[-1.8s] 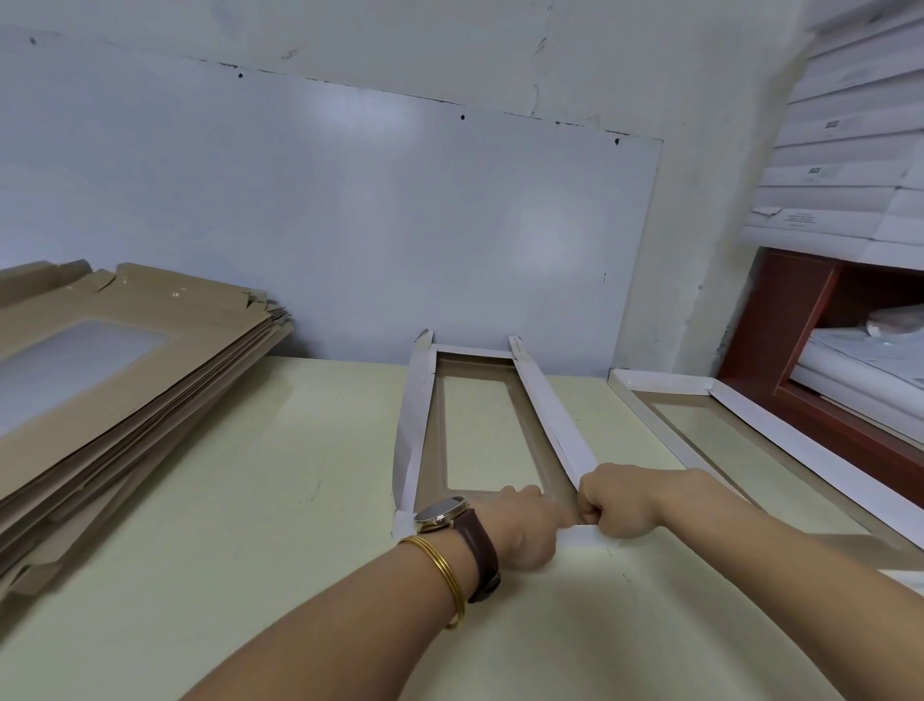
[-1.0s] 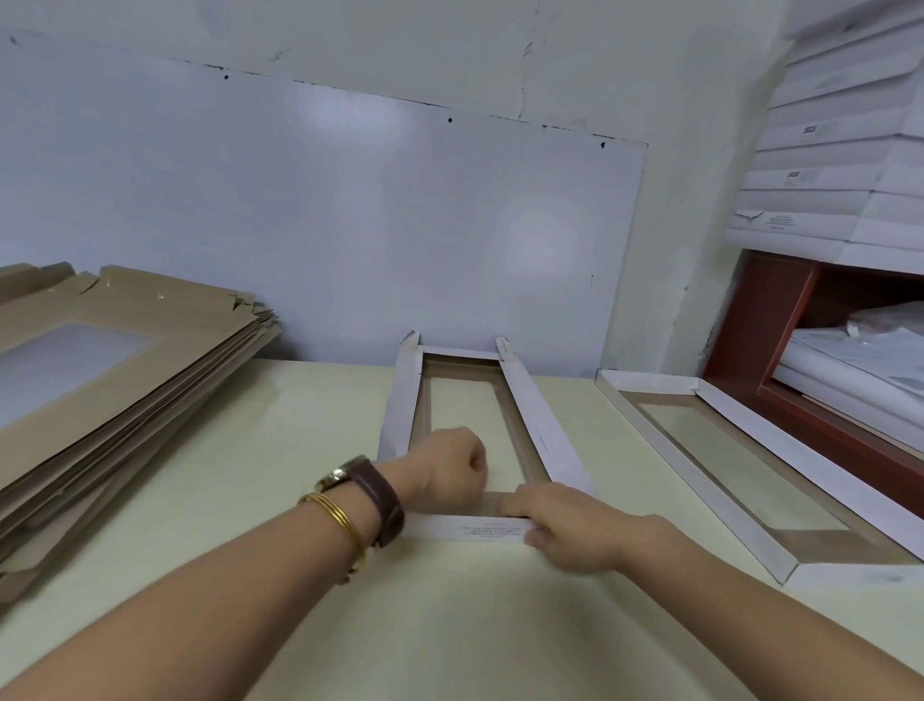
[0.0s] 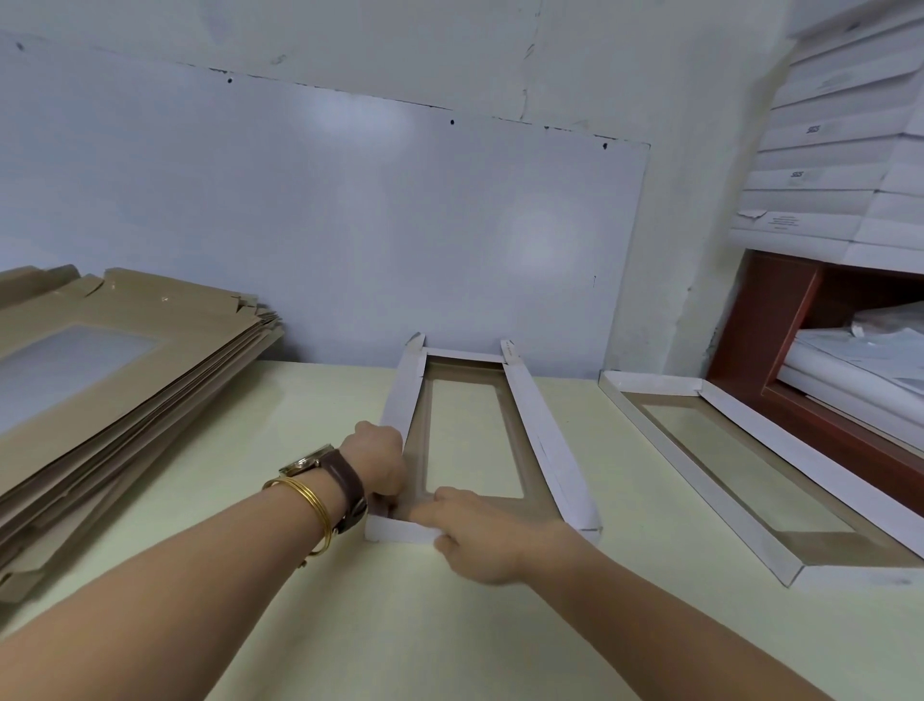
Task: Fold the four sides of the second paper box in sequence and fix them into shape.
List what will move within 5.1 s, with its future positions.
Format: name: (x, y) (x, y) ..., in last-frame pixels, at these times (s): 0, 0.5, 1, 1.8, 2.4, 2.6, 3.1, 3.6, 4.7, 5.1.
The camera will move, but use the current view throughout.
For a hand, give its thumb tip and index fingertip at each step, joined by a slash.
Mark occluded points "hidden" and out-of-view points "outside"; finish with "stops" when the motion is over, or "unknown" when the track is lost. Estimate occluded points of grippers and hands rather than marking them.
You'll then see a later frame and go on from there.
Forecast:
white paper box lid with window: (471, 437) (470, 435) (471, 436) (470, 436) (466, 435) (456, 436) (448, 433) (436, 433) (471, 447) (458, 449)
left hand: (383, 475)/(382, 459) (398, 480)/(398, 472) (401, 474)/(401, 480) (371, 507)/(379, 503) (368, 510)/(372, 500) (349, 507)/(357, 495) (355, 469)/(365, 459) (515, 546)/(486, 538) (331, 522)/(346, 519) (291, 513)/(306, 517)
right hand: (445, 528)/(395, 517) (454, 525)/(385, 513) (453, 525)/(382, 513) (439, 525)/(390, 519) (451, 540)/(473, 532) (515, 543)/(541, 533) (540, 536)/(569, 530) (486, 533)/(503, 533) (574, 480)/(556, 489) (572, 475)/(548, 474)

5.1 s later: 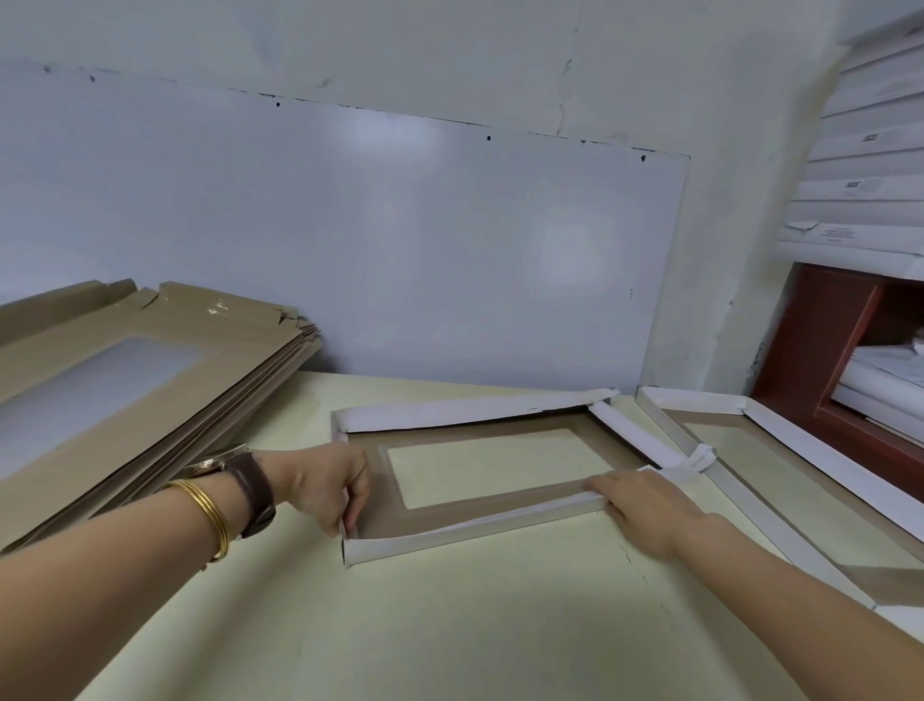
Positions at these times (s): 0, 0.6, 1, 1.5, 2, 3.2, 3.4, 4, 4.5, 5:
white paper box lid with window: (498, 465) (509, 469) (507, 475) (499, 486) (508, 479) (512, 466) (513, 465) (517, 471) stops
left hand: (334, 525)/(348, 529) (375, 449)/(410, 432) (474, 483)/(453, 499) (412, 492)/(414, 493) (401, 462)/(419, 457) (500, 561)/(505, 523) (482, 548)/(513, 535) (484, 588)/(496, 550) (471, 619)/(473, 589) (460, 654)/(442, 650)
right hand: (615, 496)/(590, 494) (603, 524)/(608, 533) (518, 551)/(513, 545) (528, 508)/(563, 522) (621, 508)/(599, 470) (581, 516)/(567, 493) (586, 561)/(569, 549) (620, 588)/(613, 583) (636, 584)/(640, 615) (638, 648)/(666, 659)

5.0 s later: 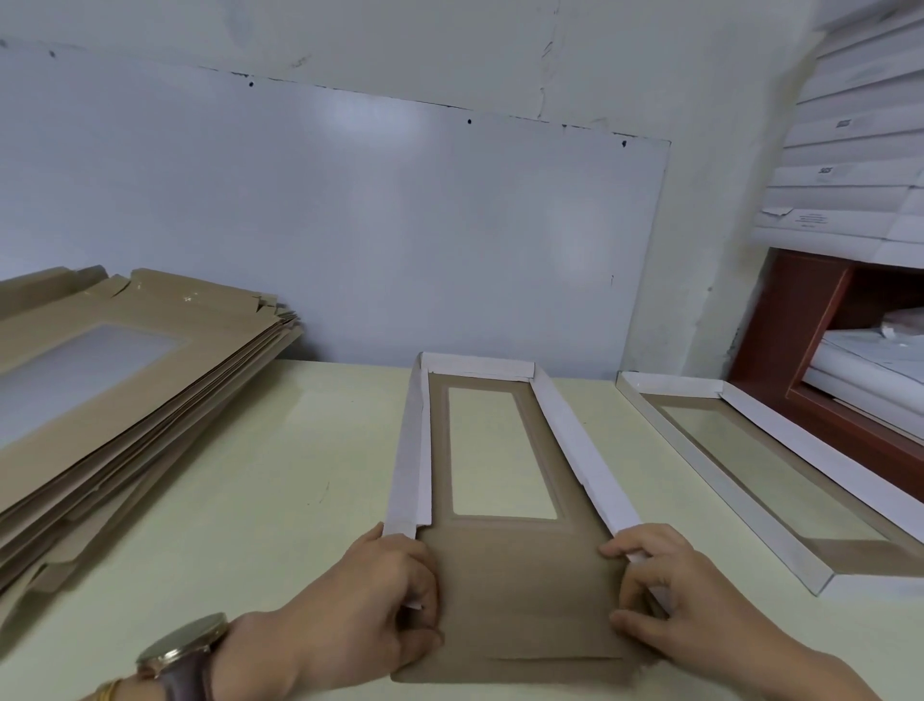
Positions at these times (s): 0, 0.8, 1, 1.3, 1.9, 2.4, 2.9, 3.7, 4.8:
white paper box lid with window: (495, 455) (494, 428) stops
left hand: (434, 631)/(417, 627) (438, 527)/(440, 502) (437, 519)/(440, 490) (439, 513)/(445, 463) (439, 518)/(415, 489) (438, 517)/(422, 505) (427, 526)/(424, 493) (439, 534)/(438, 492) (433, 536)/(437, 490)
right hand: (608, 621)/(634, 630) (572, 537)/(566, 518) (570, 524)/(561, 497) (568, 521)/(560, 494) (572, 532)/(595, 509) (591, 564)/(597, 530) (634, 544)/(608, 523) (601, 517)/(605, 516) (605, 520)/(608, 517)

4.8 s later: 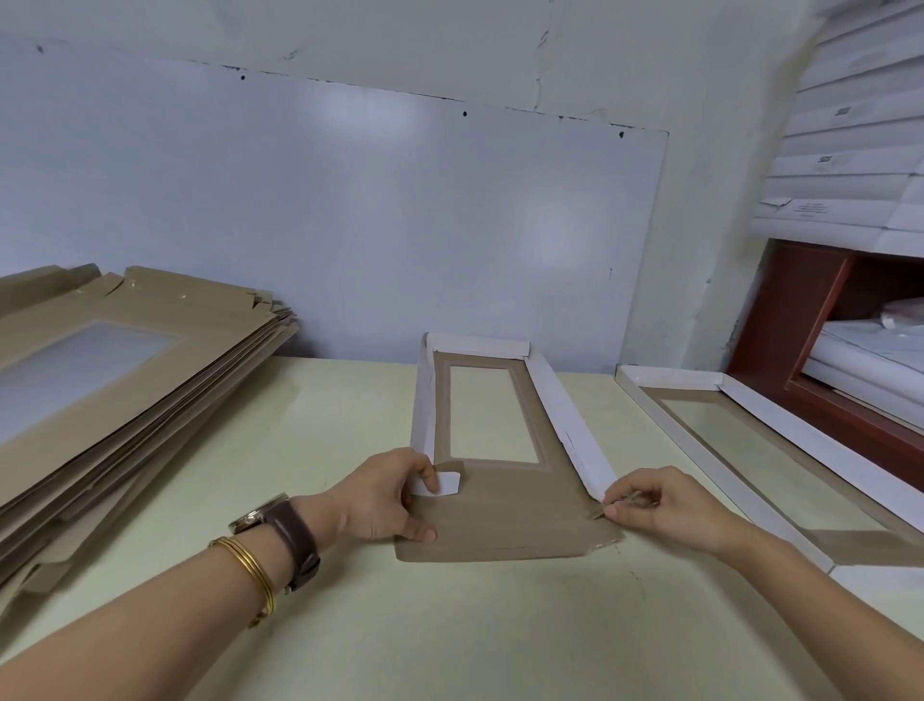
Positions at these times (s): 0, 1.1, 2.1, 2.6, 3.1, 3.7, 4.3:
left hand: (432, 531)/(436, 486) (436, 529)/(434, 490) (441, 480)/(422, 503) (426, 471)/(422, 473) (428, 454)/(428, 428) (447, 457)/(435, 478) (493, 483)/(498, 492)
right hand: (605, 514)/(608, 510) (583, 485)/(582, 490) (586, 496)/(580, 489) (579, 481)/(581, 470) (577, 466)/(579, 453) (573, 486)/(576, 497) (578, 492)/(572, 503)

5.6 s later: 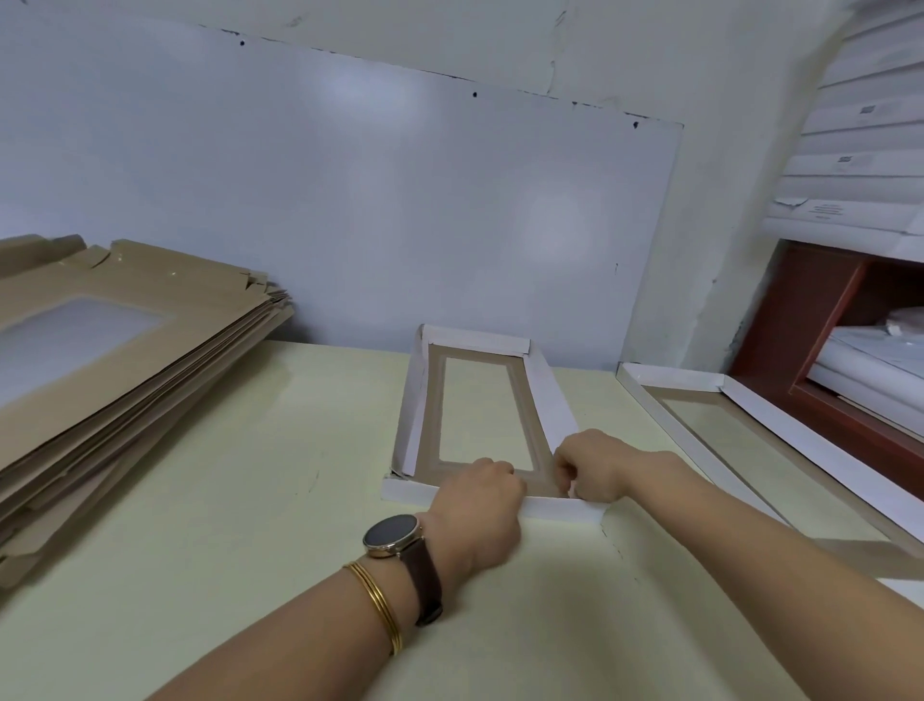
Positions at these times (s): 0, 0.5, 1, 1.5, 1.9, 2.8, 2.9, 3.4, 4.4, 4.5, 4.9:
left hand: (500, 497)/(503, 495) (510, 500)/(520, 504) (517, 508)/(522, 522) (556, 481)/(564, 472) (554, 489)/(563, 487) (555, 497)/(579, 484) (558, 495)/(580, 480) (562, 486)/(570, 471) (562, 495)/(587, 484) (563, 493)/(583, 478) (546, 488)/(569, 482)
right hand: (587, 475)/(570, 489) (596, 484)/(579, 504) (589, 492)/(589, 463) (591, 492)/(591, 466) (589, 495)/(586, 469) (601, 489)/(592, 498) (599, 489)/(586, 502) (604, 488)/(588, 501) (599, 495)/(593, 505) (601, 494)/(599, 504) (594, 495)/(614, 515)

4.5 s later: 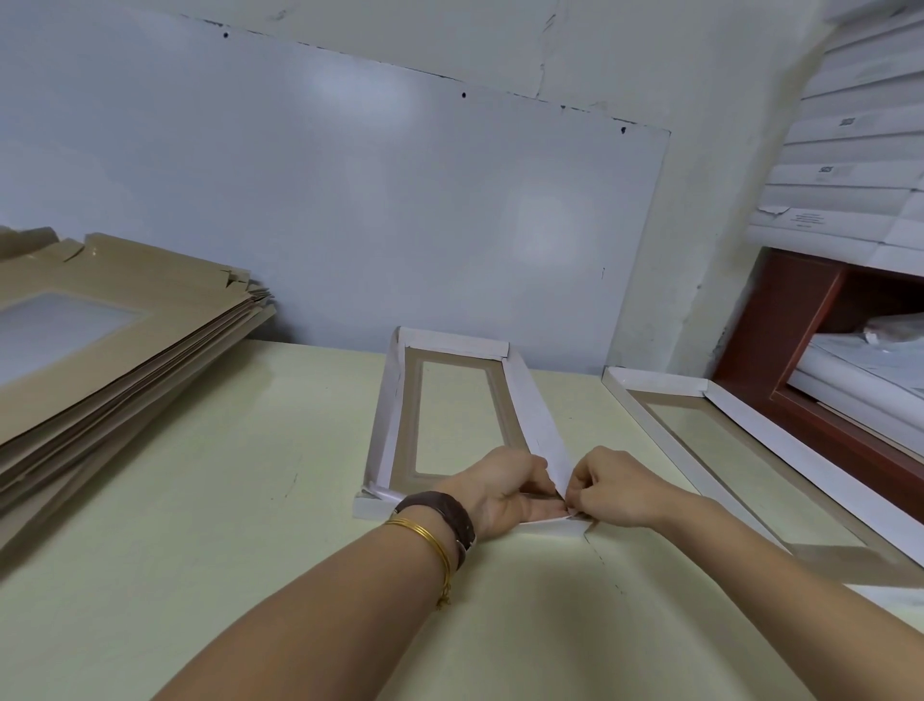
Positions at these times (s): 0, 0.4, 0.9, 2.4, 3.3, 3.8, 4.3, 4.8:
left hand: (546, 499)/(566, 483) (528, 494)/(552, 487) (489, 529)/(500, 513) (376, 464)/(379, 447) (394, 464)/(386, 452) (395, 466)/(388, 450) (390, 454)/(390, 447) (361, 456)/(374, 456)
right hand: (583, 499)/(582, 510) (577, 501)/(596, 521) (555, 517)/(596, 530) (503, 508)/(524, 521) (429, 511)/(398, 503) (426, 511)/(394, 500) (425, 512)/(391, 497) (431, 510)/(416, 517)

